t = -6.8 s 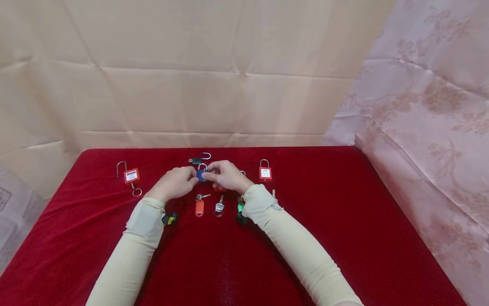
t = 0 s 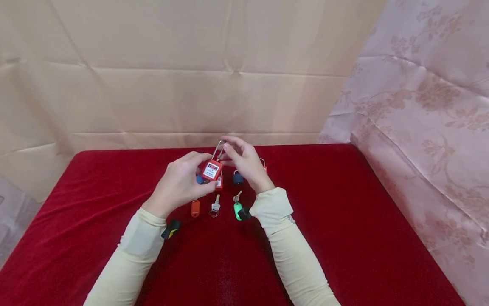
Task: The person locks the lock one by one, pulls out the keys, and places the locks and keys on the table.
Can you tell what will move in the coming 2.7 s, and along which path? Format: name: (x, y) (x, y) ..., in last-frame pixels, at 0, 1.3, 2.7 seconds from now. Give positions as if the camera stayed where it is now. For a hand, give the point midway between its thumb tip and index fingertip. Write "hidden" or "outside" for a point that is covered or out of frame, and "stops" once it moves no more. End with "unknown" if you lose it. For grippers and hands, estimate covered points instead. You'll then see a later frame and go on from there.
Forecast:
red padlock with white label: (212, 170) (209, 162) (215, 154)

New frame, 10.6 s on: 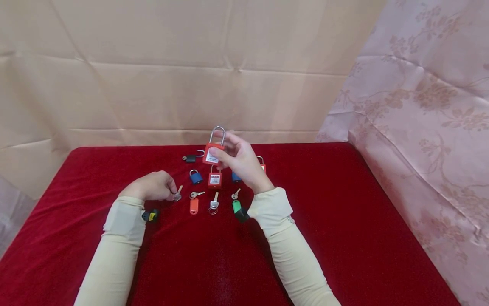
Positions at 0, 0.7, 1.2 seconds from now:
red padlock with white label: (213, 154) (208, 154) (190, 157)
left hand: (176, 198) (178, 195) (179, 175)
right hand: (212, 143) (209, 147) (194, 151)

